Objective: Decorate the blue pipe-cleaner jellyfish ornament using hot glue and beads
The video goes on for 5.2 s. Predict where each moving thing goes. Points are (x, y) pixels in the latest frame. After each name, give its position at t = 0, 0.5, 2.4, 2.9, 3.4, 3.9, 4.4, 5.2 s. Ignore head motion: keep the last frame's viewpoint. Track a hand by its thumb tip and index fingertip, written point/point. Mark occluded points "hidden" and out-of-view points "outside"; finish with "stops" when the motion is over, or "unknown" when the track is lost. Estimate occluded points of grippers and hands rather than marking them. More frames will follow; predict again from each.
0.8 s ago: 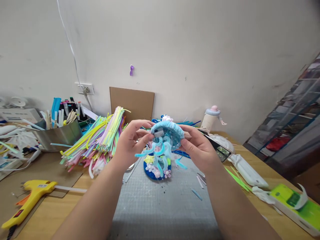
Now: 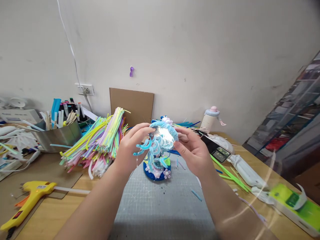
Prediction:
left hand: (152, 143)/(156, 132) (152, 142)/(156, 132) (150, 137)/(157, 128) (132, 146)/(131, 141) (142, 165)/(143, 160) (141, 160)/(146, 158) (140, 162)/(143, 159) (140, 161)/(144, 159)
right hand: (175, 142)/(173, 130) (175, 142)/(173, 130) (188, 140)/(184, 128) (198, 147)/(193, 145) (181, 160)/(175, 159) (184, 159)/(176, 160) (183, 162)/(177, 159) (180, 168)/(175, 165)

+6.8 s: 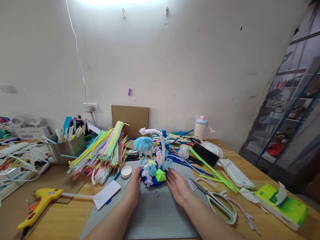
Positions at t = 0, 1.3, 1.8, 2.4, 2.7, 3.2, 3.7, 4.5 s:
blue pipe-cleaner jellyfish ornament: (151, 159) (156, 157) (158, 158) (158, 158) (159, 158) (158, 158) (158, 158) (160, 162)
right hand: (171, 170)/(168, 167) (173, 168)/(169, 166) (172, 166)/(168, 164) (168, 167)/(167, 163) (159, 173)/(158, 164) (159, 173)/(157, 166) (169, 169)/(167, 166) (168, 170)/(166, 166)

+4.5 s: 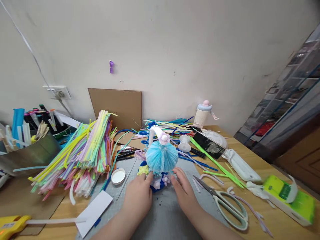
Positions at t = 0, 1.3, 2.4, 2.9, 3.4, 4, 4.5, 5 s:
left hand: (146, 188)/(153, 176) (146, 188)/(149, 184) (147, 188)/(149, 183) (147, 189)/(149, 184) (123, 168)/(122, 162) (120, 166)/(127, 161) (132, 148)/(128, 143) (124, 148)/(123, 148)
right hand: (172, 177)/(168, 171) (174, 172)/(171, 171) (174, 172)/(172, 172) (173, 174)/(173, 173) (176, 172)/(176, 172) (176, 174)/(176, 172) (176, 171)/(175, 170) (176, 171)/(175, 170)

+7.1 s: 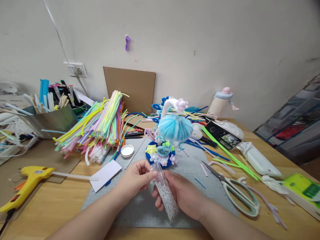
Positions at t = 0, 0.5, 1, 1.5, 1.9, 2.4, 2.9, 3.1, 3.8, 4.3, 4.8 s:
clear bag of white beads: (166, 194) (171, 195) (173, 202) (169, 197) (170, 195) (168, 190) (167, 189) (166, 188) (162, 187) (165, 190) (167, 188)
left hand: (160, 171)/(150, 174) (159, 174)/(156, 164) (160, 171)/(150, 177) (152, 161)/(147, 170) (162, 174)/(158, 182) (162, 174)/(159, 180) (162, 180)/(161, 181) (161, 187)/(160, 174) (161, 211)/(152, 188) (159, 193)/(163, 192) (156, 194)/(164, 189)
right hand: (164, 171)/(155, 185) (164, 175)/(162, 186) (162, 178)/(156, 185) (162, 176)/(164, 187) (164, 173)/(164, 181) (164, 180)/(169, 184) (163, 184)/(170, 184) (161, 188)/(172, 187) (174, 189)/(174, 195) (171, 194)/(171, 192) (170, 191)/(164, 185)

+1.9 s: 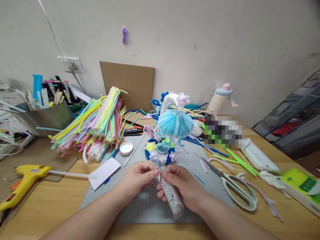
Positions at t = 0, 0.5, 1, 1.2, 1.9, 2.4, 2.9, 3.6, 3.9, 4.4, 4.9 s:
clear bag of white beads: (170, 191) (167, 187) (167, 186) (166, 185) (162, 184) (165, 187) (166, 185) (166, 176) (164, 174) (163, 185) (165, 208)
left hand: (161, 171)/(157, 179) (161, 171)/(159, 177) (162, 177)/(161, 178) (161, 184)/(160, 171) (161, 208)/(151, 185) (159, 190)/(163, 189) (156, 191)/(164, 186) (155, 179)/(160, 178) (156, 179)/(158, 179) (157, 180)/(151, 184) (159, 178)/(152, 191)
right hand: (163, 170)/(163, 178) (163, 177)/(168, 180) (162, 181)/(170, 181) (160, 185)/(171, 184) (174, 186)/(174, 191) (170, 191)/(171, 189) (170, 188)/(164, 182) (172, 187)/(165, 169) (174, 182)/(170, 168) (168, 192)/(163, 177) (160, 193)/(163, 199)

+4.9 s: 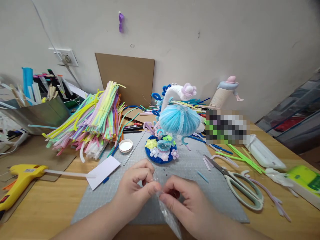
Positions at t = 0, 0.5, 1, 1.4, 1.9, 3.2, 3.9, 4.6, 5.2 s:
clear bag of white beads: (169, 213) (174, 204) (171, 212) (169, 217) (168, 226) (173, 209) (171, 189) (176, 178) (171, 174)
left hand: (162, 181)/(154, 193) (160, 180)/(160, 179) (168, 194)/(165, 193) (173, 196)/(167, 193) (175, 199)/(171, 197) (181, 181)/(171, 179) (169, 165)/(172, 165) (161, 183)/(177, 170) (160, 195)/(178, 195)
right hand: (162, 196)/(165, 202) (170, 180)/(169, 189) (173, 189)/(165, 183) (170, 187)/(175, 197) (173, 198)/(179, 201) (175, 170)/(176, 176) (180, 162)/(180, 166) (174, 171)/(176, 176) (177, 180)/(177, 187)

